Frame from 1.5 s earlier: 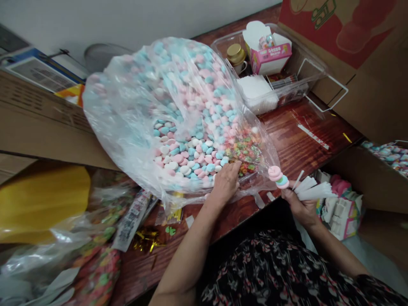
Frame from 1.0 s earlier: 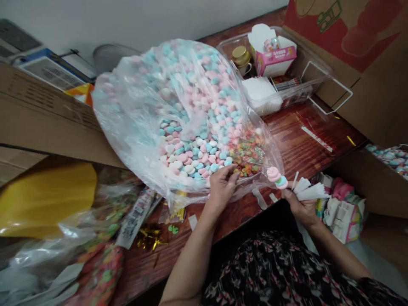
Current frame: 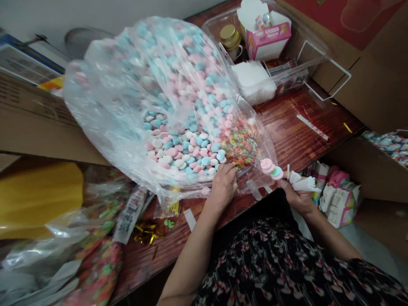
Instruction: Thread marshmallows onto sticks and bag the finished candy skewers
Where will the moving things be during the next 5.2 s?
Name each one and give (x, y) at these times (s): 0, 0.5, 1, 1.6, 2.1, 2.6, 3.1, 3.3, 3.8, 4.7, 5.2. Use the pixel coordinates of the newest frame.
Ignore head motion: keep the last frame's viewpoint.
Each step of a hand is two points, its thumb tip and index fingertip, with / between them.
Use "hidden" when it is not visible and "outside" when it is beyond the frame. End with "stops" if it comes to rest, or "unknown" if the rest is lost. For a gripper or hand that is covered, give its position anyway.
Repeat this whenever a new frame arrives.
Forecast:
bundle of white sticks: (302, 183) (294, 189) (261, 192) (306, 191) (301, 190) (294, 189) (269, 195) (263, 191) (264, 193) (274, 189) (280, 187)
marshmallow skewer with green ring: (274, 171) (264, 178) (246, 182) (269, 177) (269, 178) (266, 178) (253, 184) (253, 181) (247, 184) (253, 184) (256, 184)
orange candy ring: hidden (229, 172) (227, 174) hidden hidden (243, 177) (233, 177) (233, 177) (234, 178) (242, 179) (246, 179)
left hand: (233, 174)/(240, 172) (230, 176)/(226, 169) (224, 177)/(218, 173) (233, 173)/(237, 169) (241, 174)/(245, 171) (246, 179)/(246, 172) (235, 182)/(231, 176) (239, 184)/(241, 179) (233, 178)/(234, 170) (195, 175)/(196, 171) (167, 164)/(170, 163)
right hand: (279, 181)/(273, 178) (270, 187)/(263, 184) (262, 192)/(249, 189) (273, 185)/(267, 186) (274, 187)/(269, 186) (273, 187)/(268, 187) (274, 196)/(259, 189) (272, 194)/(259, 189) (258, 194)/(250, 193) unknown

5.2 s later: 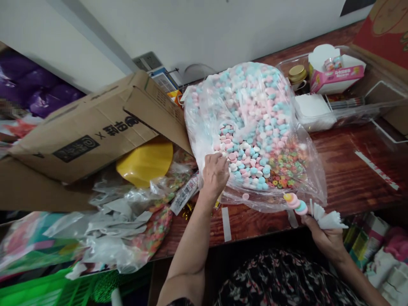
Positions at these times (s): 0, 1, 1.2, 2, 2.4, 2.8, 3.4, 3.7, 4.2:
bundle of white sticks: (328, 219) (326, 224) (327, 225) (303, 205) (301, 207) (306, 204) (306, 207) (299, 210) (302, 208)
marshmallow skewer with green ring: (299, 206) (297, 206) (296, 206) (285, 192) stops
orange candy ring: (288, 197) (284, 197) (283, 198) (275, 184) (277, 186) (280, 187) (280, 184) (280, 187) hidden
pink and white marshmallow: hidden hidden hidden (267, 176) (270, 177) (276, 182) (275, 179) (279, 183) (280, 182)
left hand: (227, 162)/(229, 161) (230, 158)/(230, 162) (232, 158)/(233, 151) (271, 181)/(265, 171) (273, 183)/(267, 173) (276, 189)/(276, 181) (272, 183)/(271, 178) (276, 185)/(274, 181) (275, 182)/(274, 176)
right hand: (305, 216)/(300, 211) (304, 217)/(296, 215) (303, 216)/(296, 214) (294, 205)/(289, 207) (296, 207)/(289, 206) (296, 206)/(292, 211) (302, 207)/(295, 210) (303, 212)/(293, 211) (298, 207)/(293, 210)

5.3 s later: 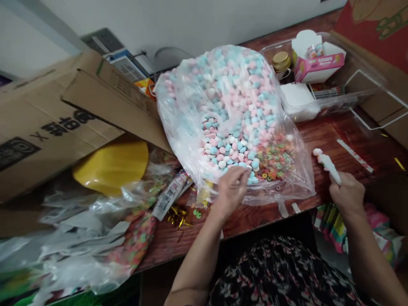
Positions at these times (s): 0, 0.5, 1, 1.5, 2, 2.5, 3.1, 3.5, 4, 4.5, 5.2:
bundle of white sticks: (332, 170) (345, 191) (335, 184) (346, 187) (289, 193) (280, 194) (289, 193) (296, 196) (301, 192) (310, 189) (313, 194)
marshmallow skewer with orange rings: hidden hidden (313, 177) (316, 175) (265, 179) (263, 181) (266, 185) (268, 187) (282, 184) (291, 183) (292, 187)
blue and pink marshmallow: hidden hidden hidden hidden (245, 167) (251, 171) (255, 174) (259, 176) (285, 186) (292, 185) (294, 189)
left hand: (249, 173)/(250, 169) (216, 149)/(216, 146) (226, 155)/(228, 158) (226, 157)/(228, 154) (250, 175)/(242, 164) (253, 175)/(248, 170) (256, 179)/(252, 167) (259, 178)/(257, 171) (278, 190)/(283, 184) (266, 171)/(269, 170) (273, 178)/(273, 178)
right hand: (334, 176)/(332, 174) (327, 187)/(322, 183) (314, 185)/(310, 179) (319, 184)/(316, 181) (287, 198)/(277, 189) (284, 198)/(270, 191) (277, 197)/(270, 193) (280, 200)/(273, 196) (288, 194)/(281, 194) (298, 194)/(294, 195) (301, 198)/(296, 199)

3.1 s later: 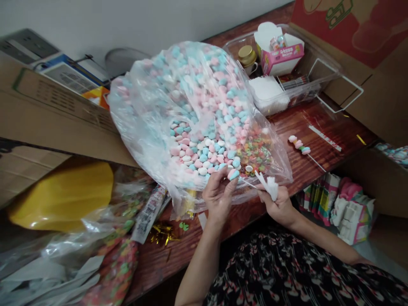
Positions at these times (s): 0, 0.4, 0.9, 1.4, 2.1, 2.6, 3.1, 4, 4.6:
bundle of white sticks: (270, 186) (276, 188) (282, 183) (290, 178) (293, 182) (288, 184) (287, 187) (270, 188) (275, 188)
marshmallow skewer with orange rings: (247, 183) (250, 184) (264, 178) (272, 176) (274, 179) (272, 181) (271, 184) (261, 183) (260, 182)
blue and pink marshmallow: (233, 174) (239, 176) (266, 180) (274, 177) (276, 181) (274, 182) (274, 185) (267, 184) (262, 183)
left hand: (235, 179)/(229, 168) (239, 178)/(237, 171) (260, 185)/(264, 178) (247, 168)/(251, 166) (256, 174)/(256, 174) (247, 179)/(251, 179) (249, 182)/(252, 182) (248, 178)/(247, 178) (246, 177)/(243, 177)
right hand: (259, 192)/(252, 190) (262, 195)/(255, 193) (270, 187)/(264, 188) (280, 185)/(276, 186) (283, 188)/(278, 190) (281, 190)/(275, 190) (281, 193)/(275, 195) (277, 196)/(267, 196) (270, 192)/(265, 194)

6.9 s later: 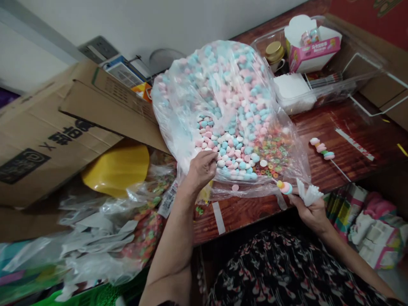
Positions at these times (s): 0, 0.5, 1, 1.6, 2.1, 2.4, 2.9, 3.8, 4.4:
bundle of white sticks: (309, 193) (302, 195) (280, 185) (282, 188) (286, 185) (304, 180) (323, 184) (308, 189) (284, 189)
marshmallow skewer with orange rings: (285, 188) (279, 189) (268, 180) (268, 181) (270, 181) (284, 175) (298, 177) (289, 182) (278, 183)
blue and pink marshmallow: (287, 189) (280, 189) (276, 187) (271, 183) (272, 182) (287, 178) (301, 180) (294, 184) (283, 185)
yellow candy ring: (280, 184) (274, 186) (265, 178) (266, 179) (267, 179) (284, 175) (298, 177) (289, 181) hidden
white and pale pink marshmallow: hidden (213, 151) (253, 169) (259, 171) (262, 174) (278, 169) (292, 171) (283, 178) (272, 180)
left hand: (215, 163)/(221, 157) (217, 159)/(217, 152) (256, 175)/(250, 163) (261, 177)/(259, 170) (263, 180)/(264, 172) (264, 180)/(265, 168) (275, 173)/(272, 173) (269, 176)/(264, 177) (266, 181)/(265, 183)
right hand: (291, 197)/(286, 193) (285, 197)/(282, 200) (281, 191)/(276, 195) (280, 193)/(277, 198) (277, 191)/(274, 195) (291, 186)/(286, 188) (304, 188)/(298, 187) (299, 193)/(293, 193) (296, 197)/(289, 198)

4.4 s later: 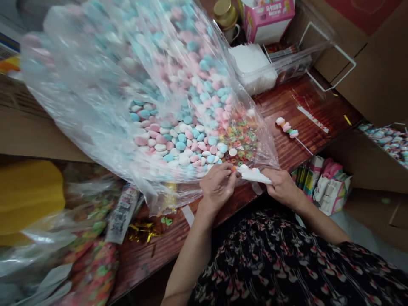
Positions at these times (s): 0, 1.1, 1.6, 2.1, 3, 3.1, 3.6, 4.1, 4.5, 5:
bundle of white sticks: (257, 177) (262, 173) outside (328, 148) (262, 178) (260, 178) (262, 176) (262, 178) (264, 183) (267, 185)
marshmallow skewer with orange rings: (251, 172) (247, 174) (338, 112) (290, 145) (246, 175) (244, 176) (244, 177) (244, 177) (248, 179) (250, 182)
blue and pink marshmallow: (256, 173) (252, 175) (336, 123) (293, 150) (251, 177) (251, 177) (250, 178) (249, 178) (252, 181) (253, 183)
yellow candy ring: hidden (247, 174) hidden hidden (247, 175) (245, 177) (244, 176) (245, 177) (248, 179) (250, 182)
white and pale pink marshmallow: (244, 170) (240, 172) (340, 99) (287, 138) (239, 173) (237, 175) (237, 177) (238, 176) (243, 177) (246, 180)
orange candy ring: (235, 169) (236, 171) (344, 87) (285, 133) (234, 173) (232, 175) (233, 176) (234, 174) (239, 175) (242, 179)
red candy ring: hidden (228, 169) (224, 167) (227, 171) (227, 173) (225, 174) (228, 176) (230, 174) (235, 175) (237, 180)
left hand: (236, 173)/(235, 176) (231, 173)/(224, 175) (223, 171)/(219, 172) (229, 175)/(222, 174) (229, 177)/(224, 170) (228, 177)/(222, 170) (229, 180)/(224, 176) (230, 178)/(226, 172) (235, 181)/(235, 173) (239, 185)/(240, 180)
right hand: (268, 182)/(263, 184) (258, 180)/(259, 186) (328, 136)/(325, 131) unknown

